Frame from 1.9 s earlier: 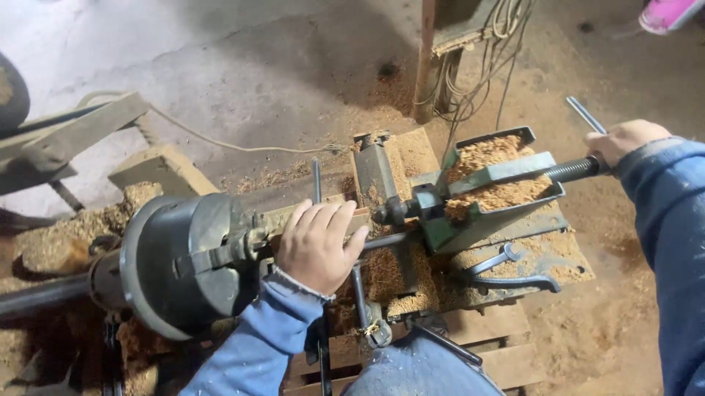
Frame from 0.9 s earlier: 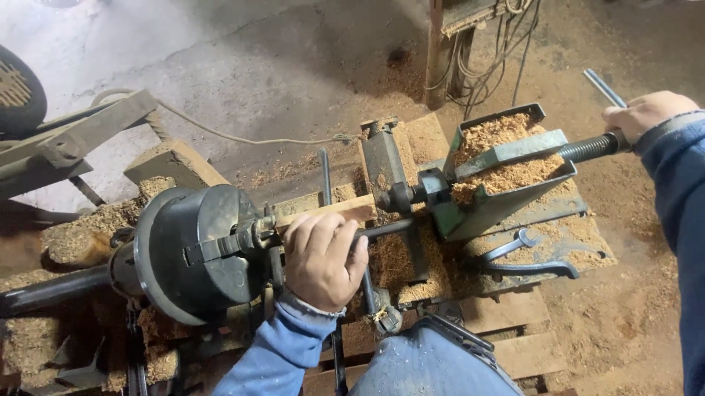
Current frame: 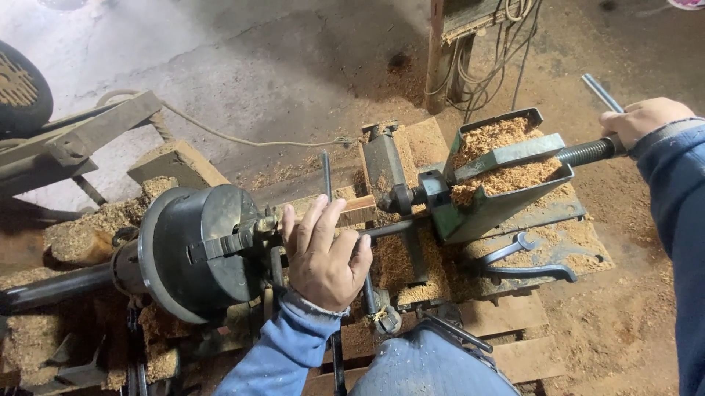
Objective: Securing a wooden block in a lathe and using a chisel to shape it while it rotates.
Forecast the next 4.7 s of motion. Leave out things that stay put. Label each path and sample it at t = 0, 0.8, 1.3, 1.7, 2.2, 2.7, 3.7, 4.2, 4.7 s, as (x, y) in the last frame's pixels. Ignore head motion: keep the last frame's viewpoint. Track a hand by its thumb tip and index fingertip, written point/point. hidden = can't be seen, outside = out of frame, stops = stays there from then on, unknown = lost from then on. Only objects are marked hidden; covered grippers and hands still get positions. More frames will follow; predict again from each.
left hand: (365, 236)/(354, 243) (367, 238)/(352, 235) (369, 240)/(351, 217) (370, 240)/(347, 203) (371, 237)/(348, 204) (381, 241)/(347, 200) (371, 241)/(350, 213) (364, 236)/(353, 229) (372, 222)/(352, 195)
right hand: (602, 118)/(611, 144) (604, 124)/(619, 146) (606, 134)/(613, 149) (613, 145)/(615, 143) (613, 143)/(615, 141) (610, 138)/(618, 144) (605, 130)/(616, 147) (609, 143)/(614, 142) (606, 120)/(608, 144)

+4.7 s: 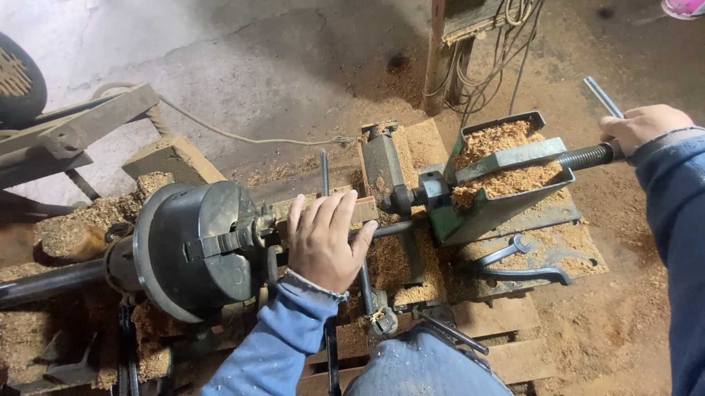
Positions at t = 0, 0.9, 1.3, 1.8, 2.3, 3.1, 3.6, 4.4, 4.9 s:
rectangular wooden block: (329, 218) (341, 213) (344, 212) (344, 212) (344, 211) (345, 209) (345, 209) (342, 209) (338, 213)
tailstock screw with metal T-handle: (618, 124) (625, 130) (631, 131) (638, 136) (641, 137) (639, 143) (638, 143) (637, 135) (626, 134)
right hand: (605, 126)/(606, 149) (611, 117)/(622, 151) (619, 108)/(629, 146) (634, 105)/(631, 142) (647, 102)/(634, 140) (668, 110)/(634, 133) (667, 115)/(642, 128) (638, 106)/(645, 145) (615, 114)/(625, 155)

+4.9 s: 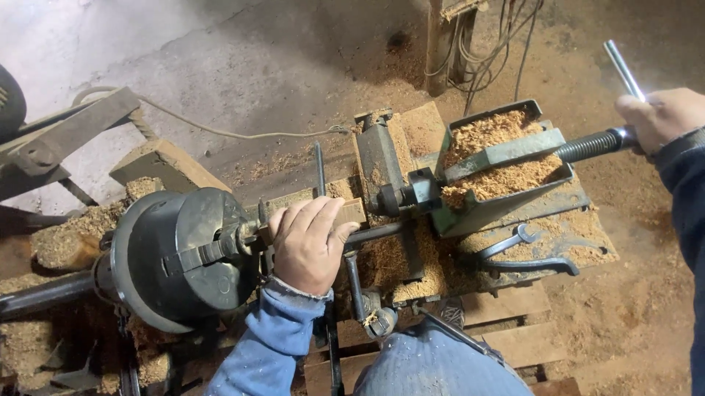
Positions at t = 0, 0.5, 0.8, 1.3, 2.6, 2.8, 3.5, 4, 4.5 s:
rectangular wooden block: (319, 220) (318, 220) (298, 230) (302, 229) (313, 220) stops
tailstock screw with metal T-handle: (637, 116) (603, 139) (592, 141) (585, 144) (601, 139) (603, 136) stops
left hand: (357, 223)/(340, 202) (351, 230)/(332, 204) (321, 278)/(323, 264) (312, 267)/(310, 251) (344, 229)/(314, 194) (345, 238)/(324, 214) (323, 251)/(317, 261) (318, 259)/(315, 267) (327, 244)/(311, 218)
right hand: (624, 94)/(636, 139) (623, 97)/(637, 144) (626, 100)/(639, 143) (628, 98)/(642, 140) (636, 117)/(642, 131) (633, 122)/(642, 127) (636, 121)/(644, 125) (629, 112)/(648, 129) (636, 125)/(641, 125)

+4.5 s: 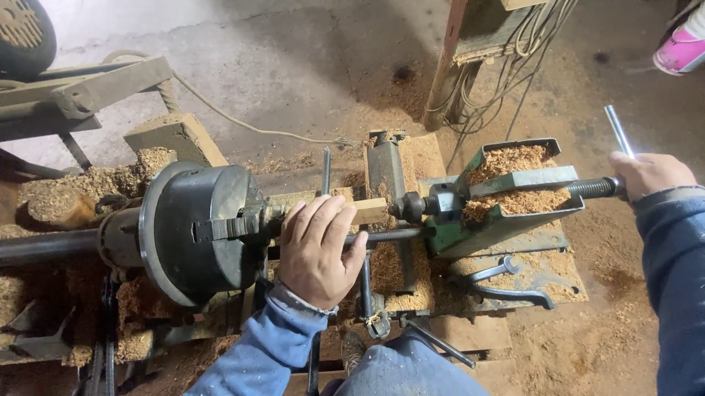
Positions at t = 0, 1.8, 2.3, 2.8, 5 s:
tailstock screw with metal T-handle: (629, 166) outside (699, 206) outside (590, 180)
left hand: (364, 232)/(352, 207) (518, 380)/(512, 365) (501, 317)/(487, 301) (440, 245)/(446, 185) (451, 215)/(464, 202)
right hand: (619, 180)/(624, 181) (626, 178)/(585, 197) unknown

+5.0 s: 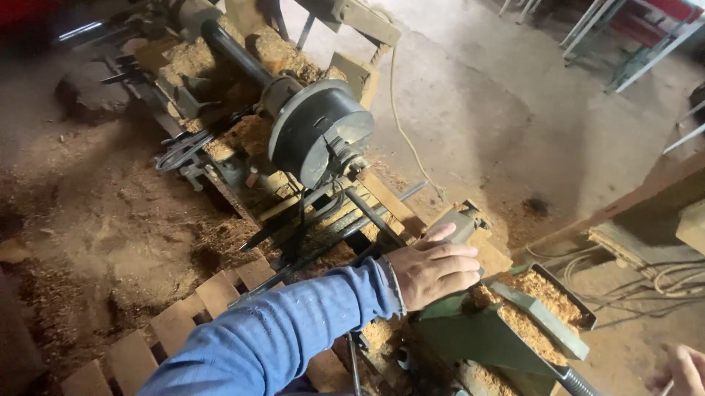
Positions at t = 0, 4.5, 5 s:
left hand: (459, 276)/(477, 277) (435, 262)/(452, 273) (466, 279)/(477, 276)

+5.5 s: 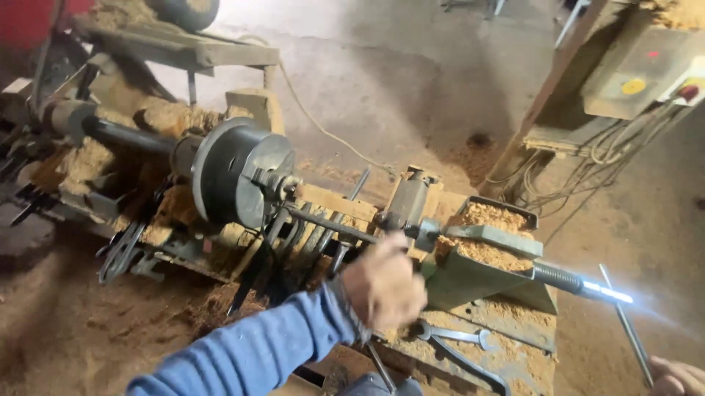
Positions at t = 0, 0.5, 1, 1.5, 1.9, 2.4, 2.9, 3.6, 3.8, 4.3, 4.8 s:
tailstock screw with metal T-handle: (617, 299) (622, 301) (621, 302) (621, 303) (616, 303) (616, 302) (610, 299) (606, 295) (610, 298) (615, 293) (632, 304)
left hand: (425, 282)/(396, 300) (407, 243)/(437, 233) (430, 257)/(436, 230) (439, 242)/(432, 237) (439, 251)/(432, 245) (424, 246)/(427, 232) (424, 253)/(429, 228) (426, 234)/(426, 230) (425, 227)/(426, 225) (417, 276)/(442, 229) outside
right hand: (677, 374)/(653, 359) (686, 374)/(659, 363) (677, 376)/(650, 364) (670, 378)/(646, 362) (665, 371)/(646, 362) (630, 376)/(637, 350) (602, 327)/(606, 301) (608, 323)/(617, 283) (612, 320)/(617, 287) (604, 315)/(612, 291) (467, 380)/(473, 362)

